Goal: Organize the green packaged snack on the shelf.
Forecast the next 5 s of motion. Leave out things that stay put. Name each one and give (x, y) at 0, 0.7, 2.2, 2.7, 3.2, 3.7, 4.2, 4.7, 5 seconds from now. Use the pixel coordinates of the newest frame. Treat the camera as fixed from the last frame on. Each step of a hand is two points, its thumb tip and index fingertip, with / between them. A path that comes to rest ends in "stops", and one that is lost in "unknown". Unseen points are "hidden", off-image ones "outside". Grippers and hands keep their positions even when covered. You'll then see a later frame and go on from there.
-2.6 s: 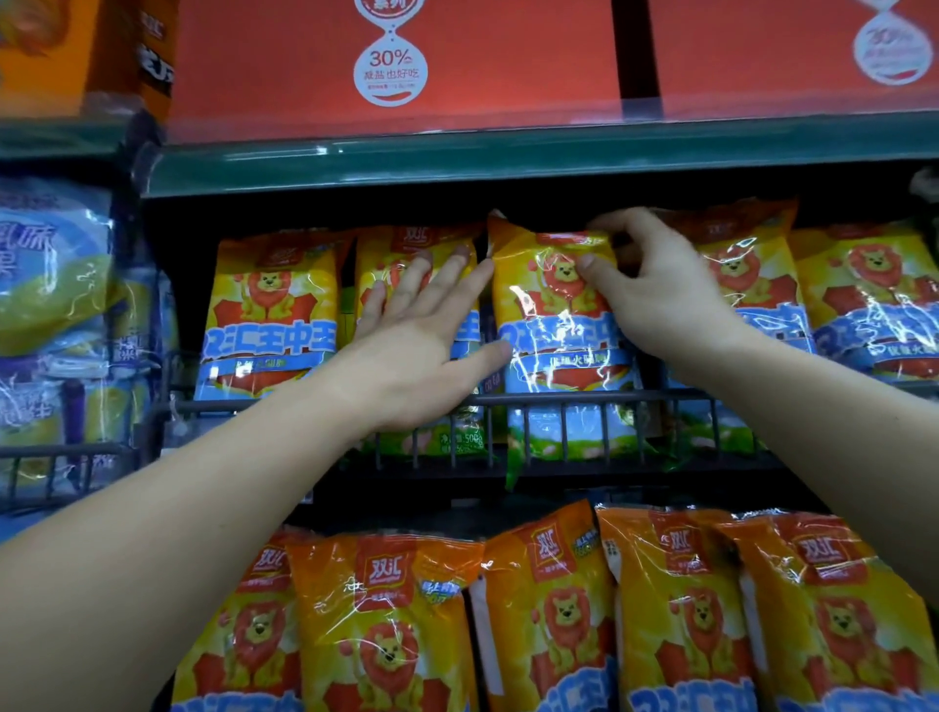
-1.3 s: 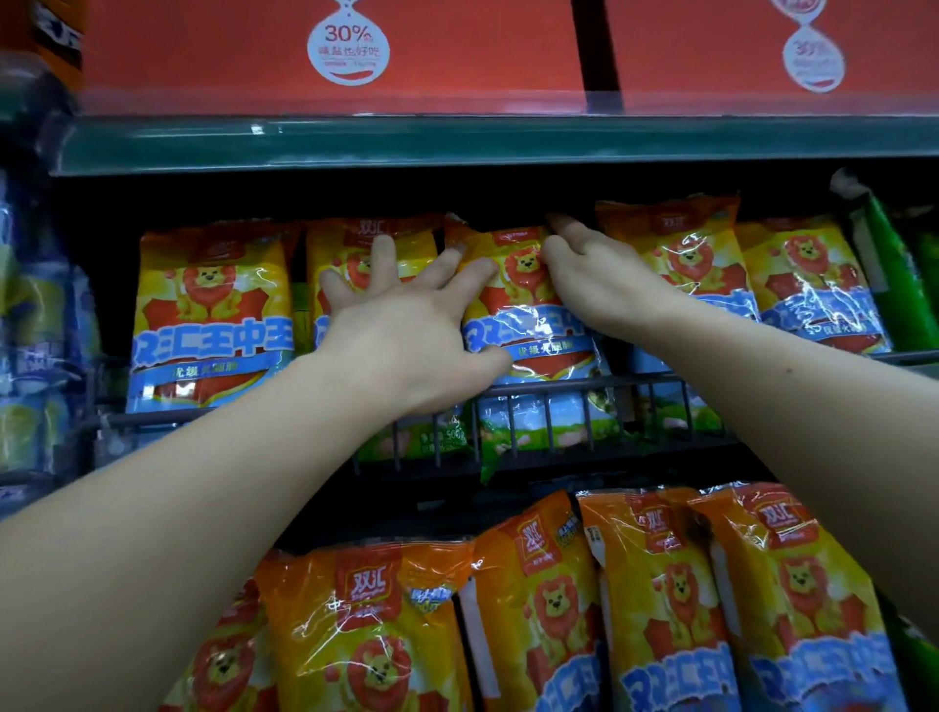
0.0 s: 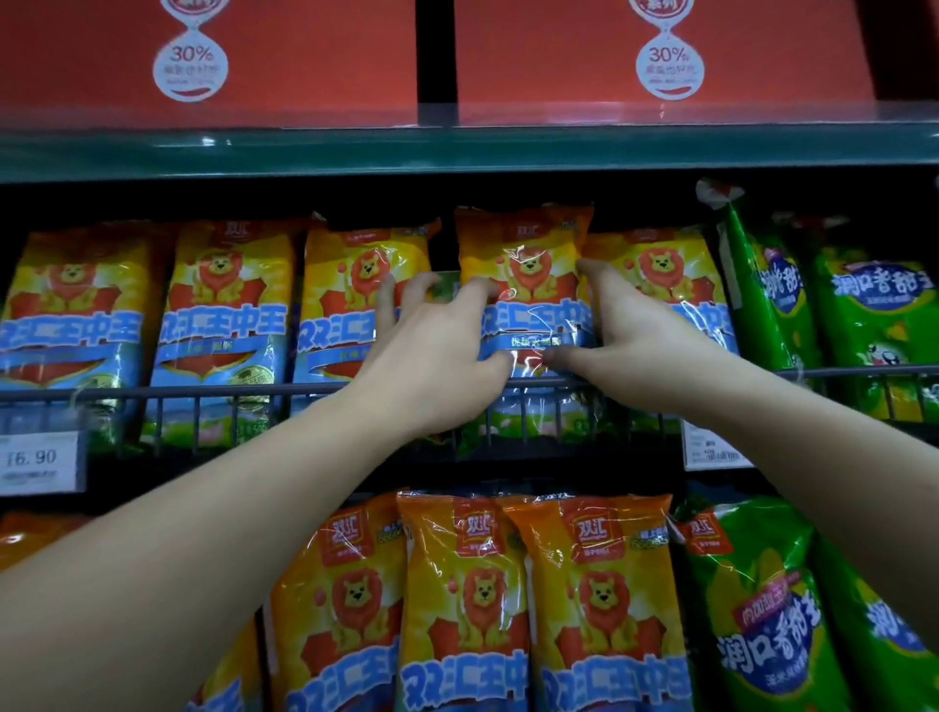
orange lion sausage pack: (525, 320) (511, 322) (490, 320) stops
orange lion sausage pack: (672, 316) (672, 316) (661, 319) (652, 310) (657, 319) stops
green corn sausage pack: (770, 301) (770, 301) (770, 301) (770, 301) (770, 301) (770, 301) (747, 306) (740, 302) (738, 300)
left hand: (506, 340)/(494, 278) (515, 335)/(476, 275) (674, 325)/(621, 263) (653, 314)/(614, 253) (672, 312)/(644, 247) (690, 334)/(667, 244) (690, 334)/(671, 246) (709, 340)/(674, 249) (709, 340)/(674, 249)
right hand: (542, 349)/(574, 255) (531, 337)/(558, 267) (681, 294)/(682, 264) (674, 279)/(674, 220) (665, 301)/(664, 240) (758, 324)/(753, 271) (708, 336)/(716, 259) (692, 336)/(709, 250) (686, 319)/(707, 248)

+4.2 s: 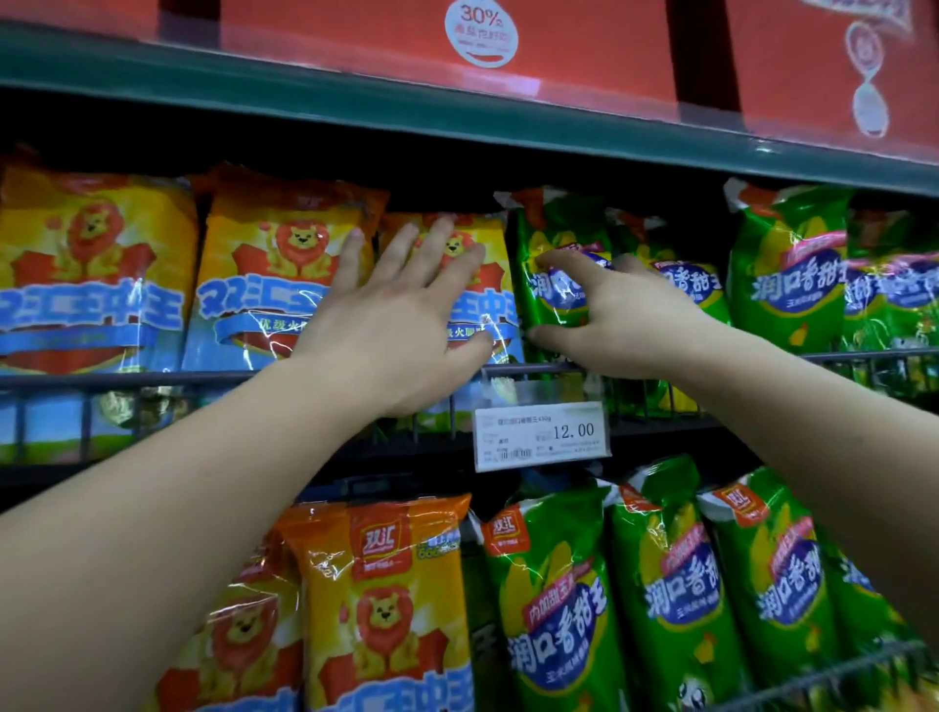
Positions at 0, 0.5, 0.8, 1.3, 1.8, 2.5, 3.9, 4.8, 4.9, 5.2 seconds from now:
green corn sausage pack: (792, 286) (792, 286) (792, 286) (792, 286) (792, 286) (792, 286) (792, 286) (792, 286) (797, 292) (768, 301)
left hand: (492, 323)/(482, 229) (503, 331)/(484, 232) (502, 331)/(483, 231) (495, 332)/(481, 231) (506, 328)/(477, 238) (656, 329)/(632, 260) (620, 322)/(602, 245) (748, 309)/(738, 242) (773, 313)/(762, 244) (778, 326)/(763, 233)
right hand: (523, 327)/(538, 248) (511, 326)/(534, 238) (503, 309)/(532, 236) (508, 319)/(530, 244) (594, 333)/(607, 268) (666, 327)/(693, 257) (635, 337)/(663, 246) (837, 309)/(844, 248) (822, 310)/(833, 231) (792, 304)/(793, 226)

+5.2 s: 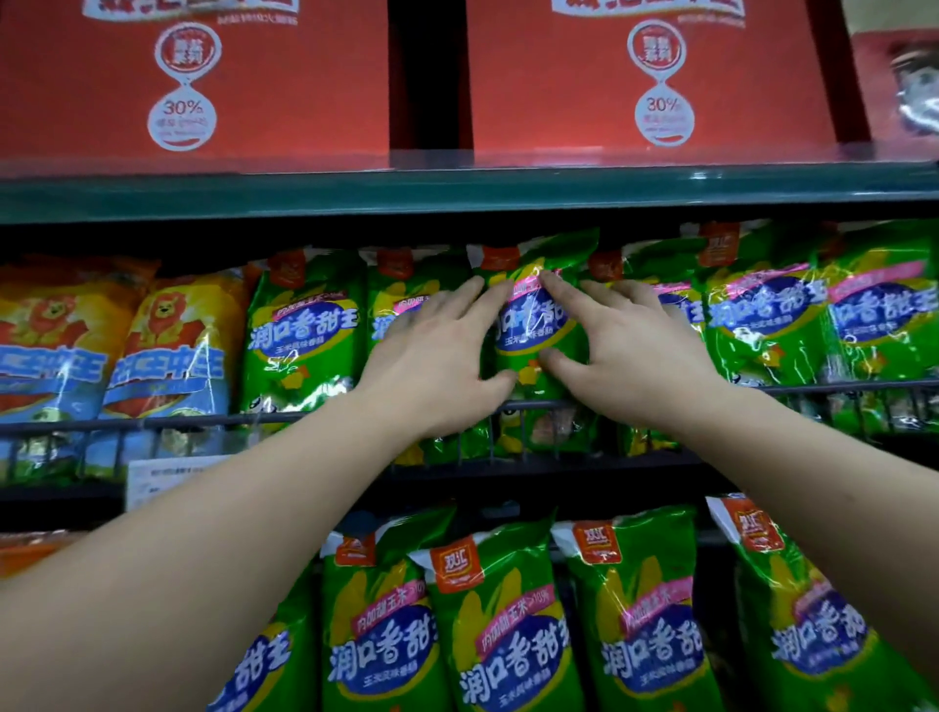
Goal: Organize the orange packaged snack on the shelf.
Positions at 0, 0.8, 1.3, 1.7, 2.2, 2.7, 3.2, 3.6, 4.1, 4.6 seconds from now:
green corn sausage pack: (657, 338) (657, 338) (657, 338) (657, 338) (657, 338) (645, 338) (634, 340) (662, 341) stops
green corn sausage pack: (766, 326) (766, 326) (766, 326) (766, 326) (766, 326) (766, 326) (766, 326) (759, 325) (741, 328) (724, 326)
left hand: (520, 367)/(508, 267) (551, 320)/(543, 254) (548, 319)/(537, 255) (550, 336)/(538, 263) (547, 343)/(529, 259) (528, 364)/(522, 282) (560, 358)/(530, 273) (708, 359)/(687, 267) (724, 353)/(703, 272) (703, 347)/(685, 269)
right hand: (538, 343)/(547, 257) (565, 297)/(571, 240) (557, 291)/(550, 245) (558, 314)/(561, 249) (558, 312)/(589, 247) (614, 324)/(655, 282) (608, 348)/(627, 270) (754, 327)/(753, 263) (798, 325)/(803, 246) (769, 310)/(767, 238)

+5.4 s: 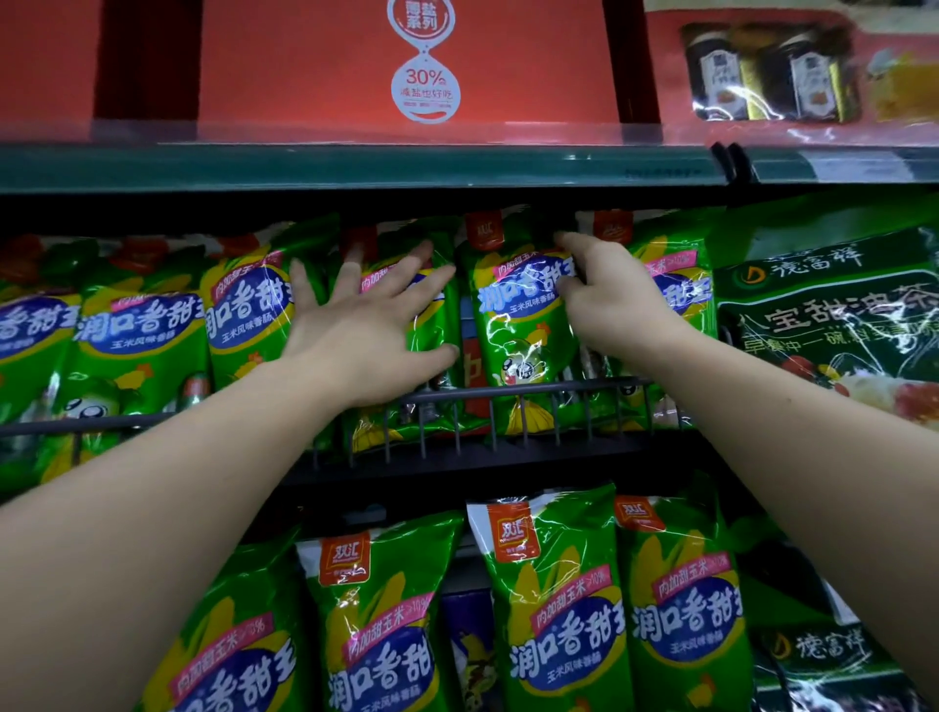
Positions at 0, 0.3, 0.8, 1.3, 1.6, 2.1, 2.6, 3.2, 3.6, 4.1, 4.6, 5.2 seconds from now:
green corn sausage pack: (381, 631) (381, 631) (381, 631) (381, 631) (381, 631) (381, 631) (381, 631) (381, 631) (381, 631) (388, 658) (410, 640) (424, 620)
left hand: (460, 343)/(452, 255) (475, 352)/(459, 260) (426, 308)/(416, 215) (372, 321)/(304, 239) (395, 331)/(316, 238) (402, 351)/(324, 244) (402, 361)/(338, 253) (488, 557)/(455, 448) outside/(361, 652) outside/(343, 600) (476, 696)/(377, 563) (480, 640)/(378, 536)
right hand: (569, 274)/(561, 225) (573, 294)/(560, 242) (549, 314)/(544, 263) (478, 329)/(485, 253) (472, 336)/(477, 253) (465, 360)/(469, 259) (491, 363)/(492, 293) (638, 514)/(633, 440) outside/(698, 628) outside/(622, 601) (512, 696)/(609, 573) (516, 675)/(604, 558)

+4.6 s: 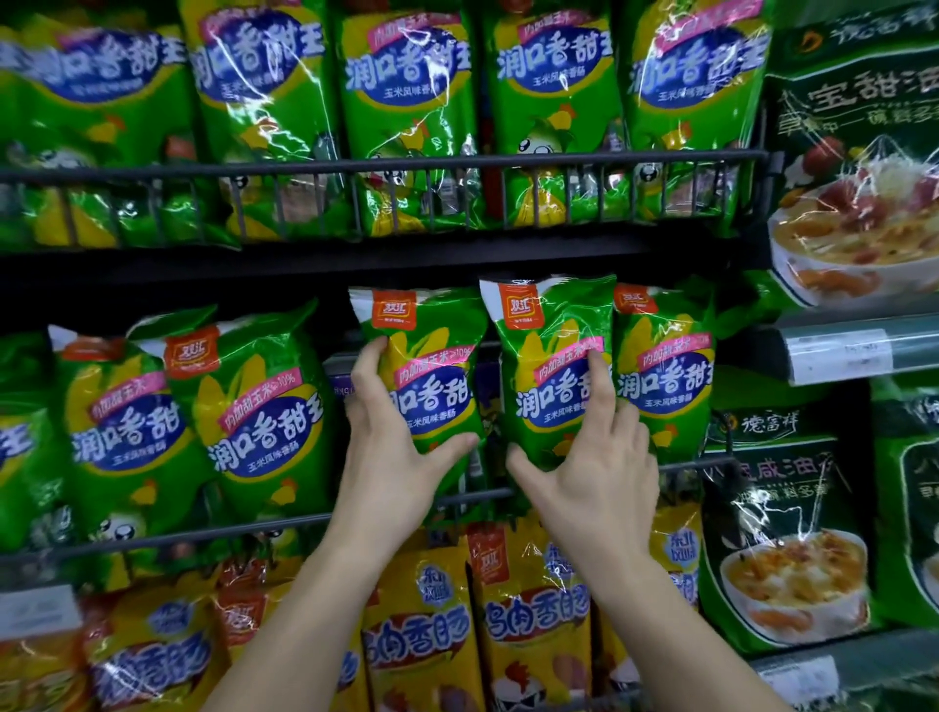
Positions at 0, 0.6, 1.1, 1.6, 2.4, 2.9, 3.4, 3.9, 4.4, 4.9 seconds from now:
green corn sausage pack: (423, 399) (437, 386) (442, 398) (437, 403) stops
green corn sausage pack: (261, 429) (261, 429) (261, 429) (261, 429) (261, 429) (287, 427) (317, 416) (322, 396) (314, 420) (308, 424)
left hand: (480, 438)/(391, 334) (484, 400)/(389, 316) (487, 416)/(395, 330) (462, 427)/(388, 334) (417, 471)/(376, 401) (345, 464)/(248, 392) (374, 450)/(306, 367) (355, 432)/(315, 333) (381, 463)/(296, 360) (373, 424)/(325, 340)
right hand: (509, 441)/(602, 348) (512, 430)/(599, 337) (510, 444)/(592, 346) (462, 455)/(470, 369) (443, 470)/(438, 381) (444, 472)/(450, 387) stops

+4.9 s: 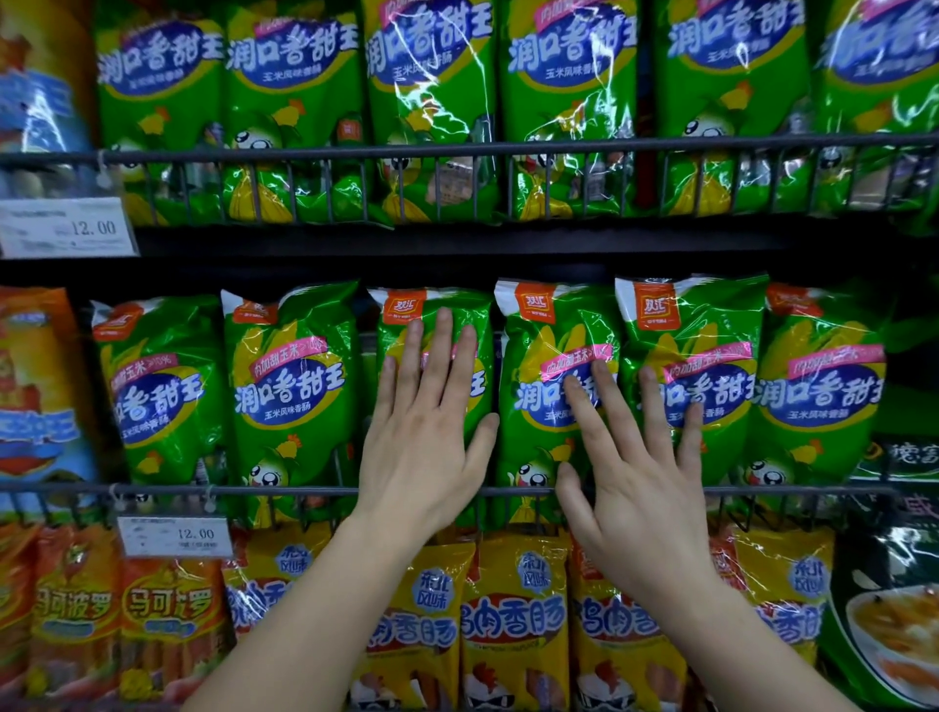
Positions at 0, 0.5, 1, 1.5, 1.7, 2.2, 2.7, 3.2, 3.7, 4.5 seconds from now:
green corn sausage pack: (161, 405) (161, 405) (161, 405) (161, 405) (172, 389) (199, 358) (153, 387) (147, 397) stops
left hand: (494, 407)/(457, 321) (479, 420)/(453, 332) (265, 458)/(241, 394) (204, 446)/(141, 348) (221, 450)/(173, 340) (243, 413)/(222, 297) (218, 451)/(172, 330) (219, 457)/(169, 344) (199, 461)/(164, 350) outside
right hand: (564, 462)/(577, 377) (557, 460)/(576, 382) (367, 498)/(377, 425) (226, 440)/(256, 348) (234, 436)/(257, 333) (252, 404)/(283, 308) (235, 430)/(260, 329) (209, 423)/(237, 316) (197, 428)/(232, 311) (4, 501)/(64, 420)

